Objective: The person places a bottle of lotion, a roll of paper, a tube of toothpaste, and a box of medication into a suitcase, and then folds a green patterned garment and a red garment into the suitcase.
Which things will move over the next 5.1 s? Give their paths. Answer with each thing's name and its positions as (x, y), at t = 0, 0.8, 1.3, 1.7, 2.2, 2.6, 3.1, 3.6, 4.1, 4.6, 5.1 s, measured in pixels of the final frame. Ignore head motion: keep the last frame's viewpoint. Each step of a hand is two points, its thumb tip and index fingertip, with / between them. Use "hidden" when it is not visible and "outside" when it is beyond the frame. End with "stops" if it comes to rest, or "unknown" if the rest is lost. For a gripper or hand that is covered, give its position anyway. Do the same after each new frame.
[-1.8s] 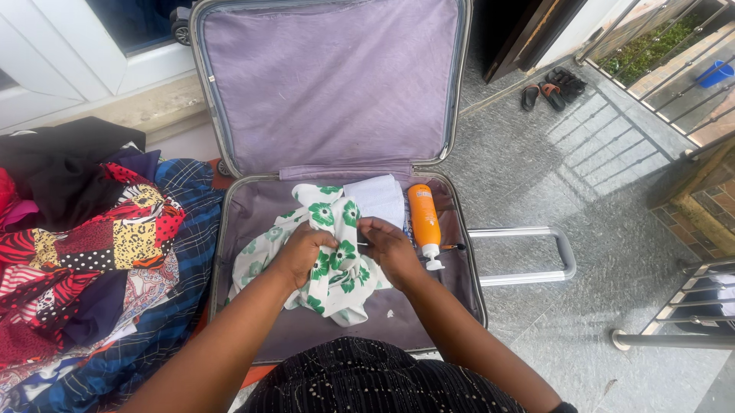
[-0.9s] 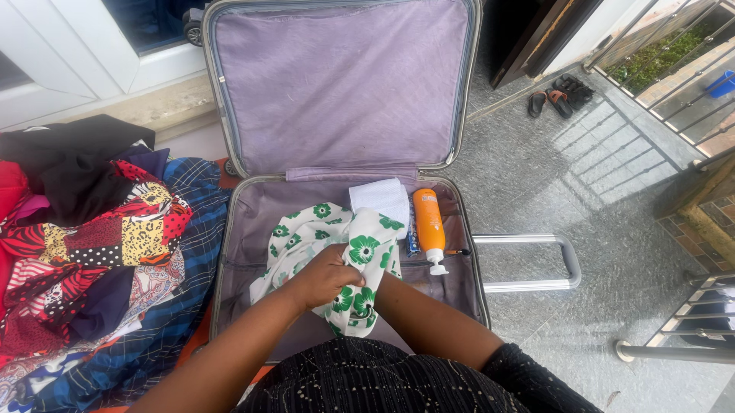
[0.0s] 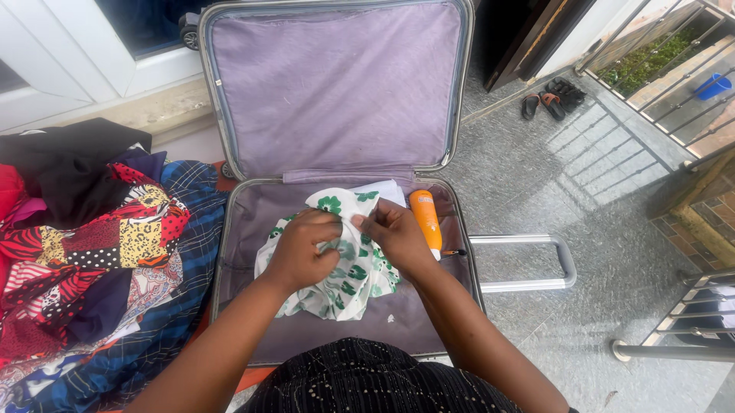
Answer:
white shirt with green flowers: (342, 258) (366, 251) (349, 233) (340, 277) (339, 278) (341, 277) (340, 278) (339, 280) (338, 281) (331, 282) (335, 277)
left hand: (332, 262)/(327, 251) (277, 261)/(273, 262) (254, 206)/(252, 199) (296, 235)/(296, 228) (321, 252)/(321, 242) (329, 274)/(335, 241) (321, 254)/(323, 236) (330, 259)/(319, 243) (338, 263)/(338, 268) (328, 258)/(329, 261) (314, 267)/(308, 270)
right hand: (351, 221)/(352, 217) (479, 190)/(472, 189) (457, 166)/(452, 169) (384, 224)/(386, 211) (359, 246)/(357, 247) (353, 252)/(349, 252) (357, 249)/(350, 249) (359, 244)/(356, 247) (342, 273)/(336, 264) (332, 274)/(330, 265) (349, 254)/(346, 254)

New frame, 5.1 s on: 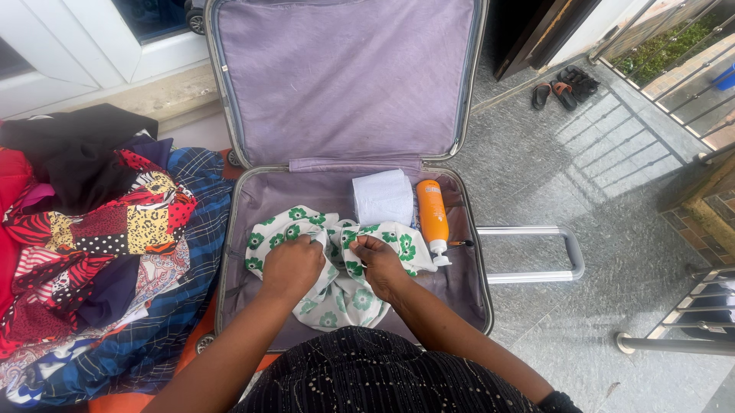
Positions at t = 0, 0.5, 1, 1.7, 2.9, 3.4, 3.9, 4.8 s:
white shirt with green flowers: (340, 266) (333, 266) (335, 266) (334, 265) (341, 253) (371, 226) (359, 252) (361, 245)
left hand: (319, 255)/(313, 259) (329, 252)/(328, 251) (331, 254)/(329, 252) (330, 253)/(329, 254) (342, 277)/(327, 250) (324, 268)/(321, 249) (310, 267)/(306, 262) (323, 288)/(327, 279)
right hand: (354, 243)/(351, 243) (339, 252)/(339, 252) (340, 251)/(343, 259) (344, 255)/(339, 255) (353, 220)/(349, 226) (385, 177)/(377, 182) (363, 264)/(370, 249) (340, 276)/(350, 272)

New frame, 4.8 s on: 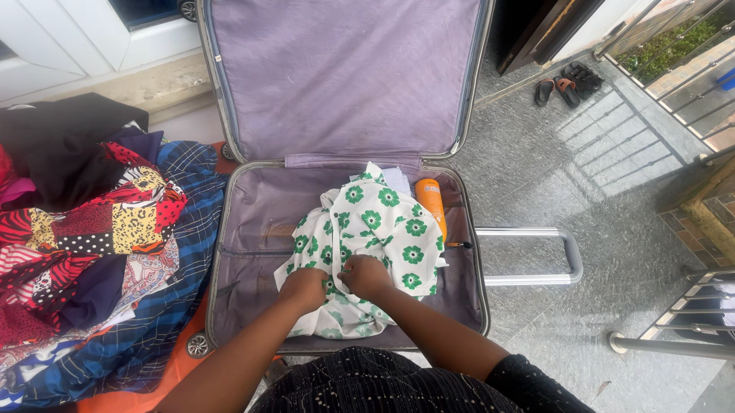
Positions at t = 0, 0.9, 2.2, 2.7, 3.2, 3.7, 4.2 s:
left hand: (322, 290)/(326, 280) (331, 253)/(329, 255) (338, 255)/(335, 260) (335, 270)/(329, 264) (329, 313)/(330, 307) (335, 299)/(340, 305) (335, 293)/(330, 294)
right hand: (340, 277)/(350, 274) (349, 251)/(350, 252) (339, 262)/(341, 260) (342, 273)/(344, 270) (349, 301)/(355, 300) (342, 304)/(347, 304) (350, 291)/(358, 293)

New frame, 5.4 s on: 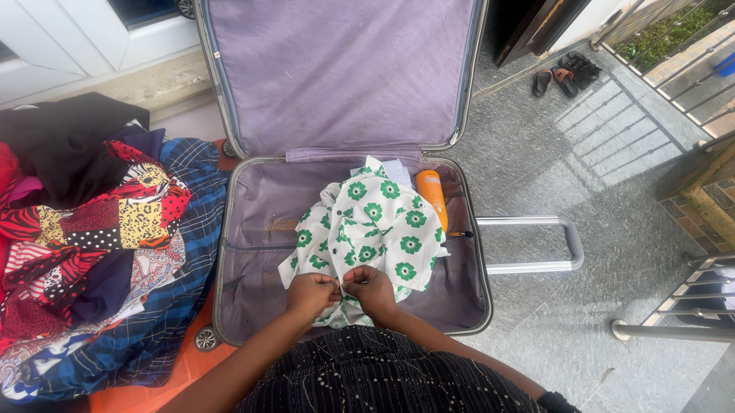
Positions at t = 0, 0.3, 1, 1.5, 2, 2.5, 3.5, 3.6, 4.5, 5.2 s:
left hand: (337, 282)/(340, 286) (335, 280)/(338, 285) (333, 277)/(337, 283) (334, 281)/(335, 283) (339, 277)/(337, 279) (341, 266)/(340, 264) (331, 267)/(323, 258) (336, 267)/(327, 256) (344, 274)/(344, 266) (334, 273)/(327, 274)
right hand: (345, 286)/(346, 280) (338, 286)/(342, 281) (338, 287)/(340, 286) (338, 288)/(341, 287) (341, 286)/(344, 285) (351, 267)/(349, 268) (360, 279)/(366, 281) (356, 270)/(357, 268) (347, 271)/(351, 277) (348, 268)/(349, 274)

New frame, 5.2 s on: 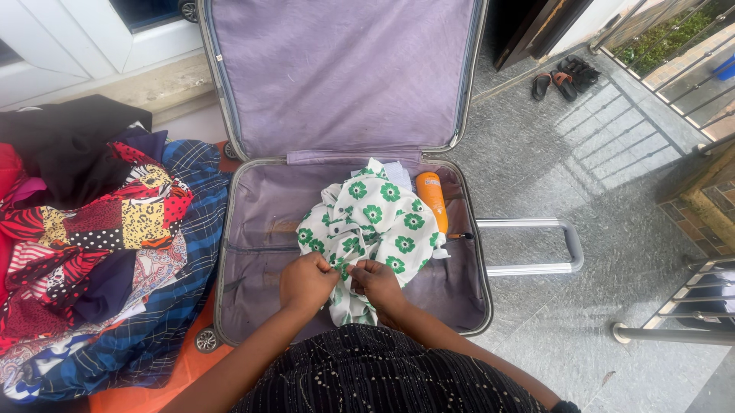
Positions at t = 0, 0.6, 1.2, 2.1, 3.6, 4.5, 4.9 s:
left hand: (335, 273)/(328, 273) (336, 272)/(338, 271) (337, 270)/(336, 268) (334, 260)/(334, 260) (343, 290)/(340, 289) (348, 259)/(346, 259) (350, 266)/(346, 266)
right hand: (349, 267)/(350, 274) (350, 268)/(346, 275) (352, 274)/(349, 272) (345, 261)/(345, 263) (350, 284)/(357, 293) (362, 260)/(362, 257) (360, 266)/(359, 263)

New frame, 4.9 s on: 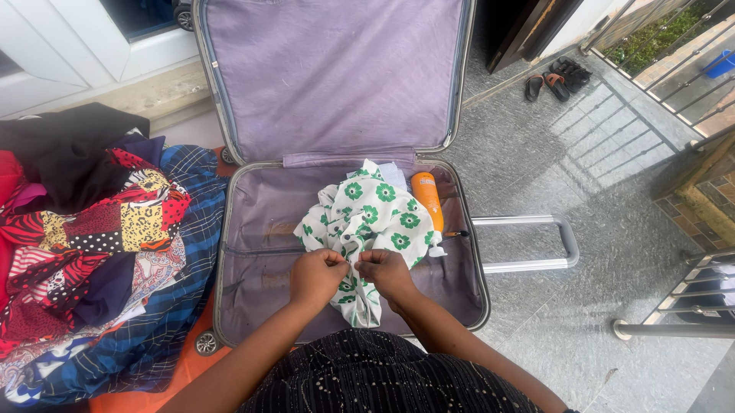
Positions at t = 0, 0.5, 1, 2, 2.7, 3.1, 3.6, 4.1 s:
white shirt with green flowers: (363, 234) (363, 234) (365, 235) (362, 235) (360, 241) (350, 247) (352, 265) (365, 232)
left hand: (347, 265)/(343, 265) (345, 267)/(348, 267) (342, 265)/(342, 269) (352, 287)/(343, 285) (334, 324)/(334, 316) (317, 252)/(316, 240) (331, 238)/(332, 231) (307, 228)/(300, 213)
right hand: (357, 265)/(356, 262) (360, 265)/(356, 264) (349, 273)/(350, 270) (360, 276)/(358, 269) (390, 227)/(385, 215) (373, 229)/(364, 224) (386, 257)/(386, 257) (449, 195)/(446, 177)

